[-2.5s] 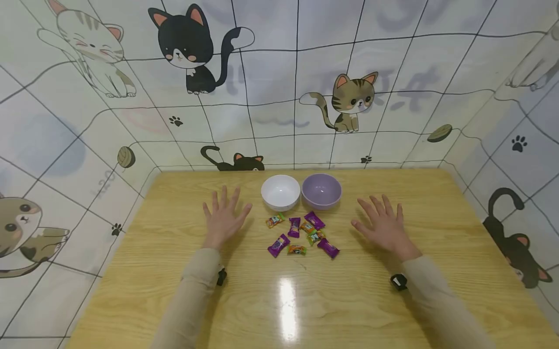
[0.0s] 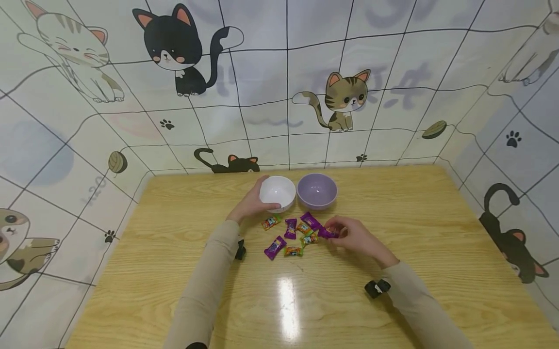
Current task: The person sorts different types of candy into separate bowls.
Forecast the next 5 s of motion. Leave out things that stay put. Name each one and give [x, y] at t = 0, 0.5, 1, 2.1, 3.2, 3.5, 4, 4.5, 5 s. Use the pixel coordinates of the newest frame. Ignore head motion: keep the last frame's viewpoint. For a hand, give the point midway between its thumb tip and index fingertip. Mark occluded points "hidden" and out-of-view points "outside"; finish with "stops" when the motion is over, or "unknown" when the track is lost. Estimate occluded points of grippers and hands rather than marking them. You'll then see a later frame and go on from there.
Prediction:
purple wrapped candy: [328, 233] [324, 225] [313, 218] [296, 201] [276, 196] [283, 199] stops
right hand: [330, 236] [326, 228] [316, 222] [301, 203] [281, 188] [287, 190] [297, 203] [299, 220] [297, 237]

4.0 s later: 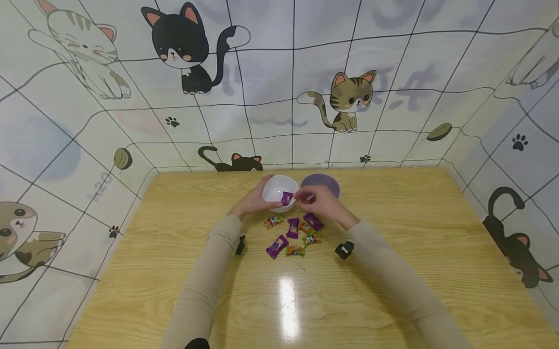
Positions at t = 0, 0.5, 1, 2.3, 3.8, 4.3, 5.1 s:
orange and green wrapped candy: [295, 251] [295, 251] [295, 251] [294, 250] [308, 225] [318, 208] [322, 195]
right hand: [300, 202] [302, 220] [300, 236] [298, 249] [313, 225] [323, 211] [327, 197]

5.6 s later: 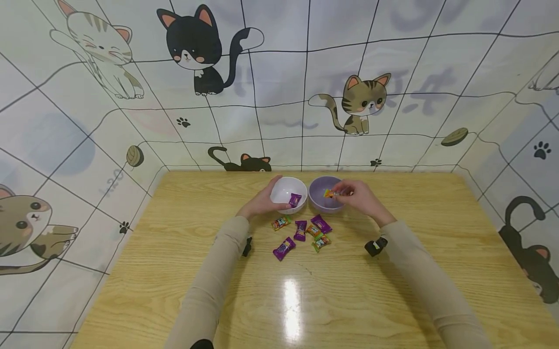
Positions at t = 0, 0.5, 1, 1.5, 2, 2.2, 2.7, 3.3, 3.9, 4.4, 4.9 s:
right hand: [337, 195] [335, 191] [336, 196] [333, 202] [330, 211] [329, 213] [323, 223] [322, 238] [324, 241] stops

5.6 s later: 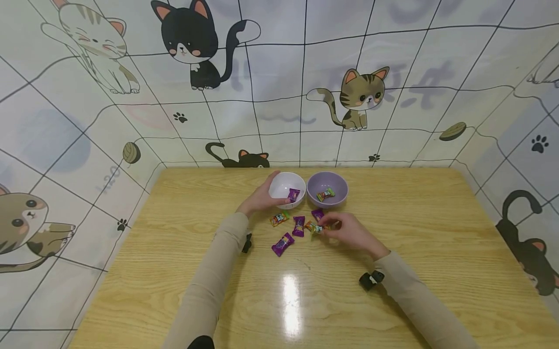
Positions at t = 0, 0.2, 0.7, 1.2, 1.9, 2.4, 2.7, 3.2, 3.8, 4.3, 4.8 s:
green and yellow wrapped candy: [317, 229] [319, 226] [326, 215] [335, 206] [330, 195] stops
right hand: [324, 231] [326, 228] [334, 216] [341, 207] [337, 196] [334, 192] [335, 190] [335, 195] [331, 204] [328, 214] [322, 220]

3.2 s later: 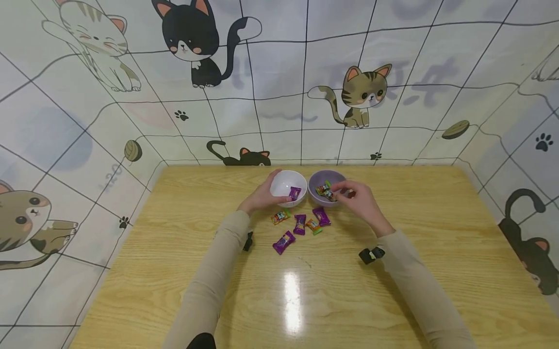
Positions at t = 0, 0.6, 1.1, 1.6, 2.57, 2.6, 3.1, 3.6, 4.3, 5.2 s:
orange and green wrapped candy: [314, 227] [314, 227] [314, 227] [314, 227] [312, 225] [312, 225] [313, 227] [313, 230] [314, 222] [323, 209]
right hand: [337, 193] [332, 203] [330, 212] [323, 219] [317, 225] [317, 225] [317, 229] [318, 232] [320, 224] [330, 210]

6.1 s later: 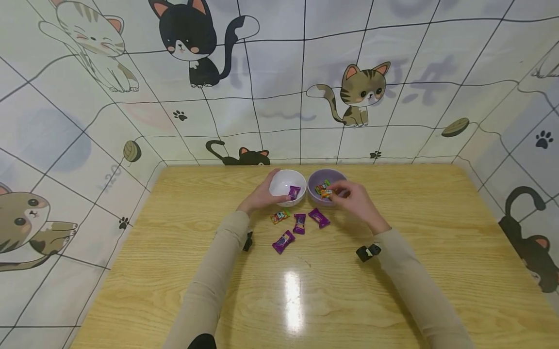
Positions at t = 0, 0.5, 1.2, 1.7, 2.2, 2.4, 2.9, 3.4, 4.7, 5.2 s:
right hand: [333, 194] [332, 192] [324, 202] [316, 212] [310, 221] [306, 225] [299, 230] [292, 233] [285, 241] [285, 240]

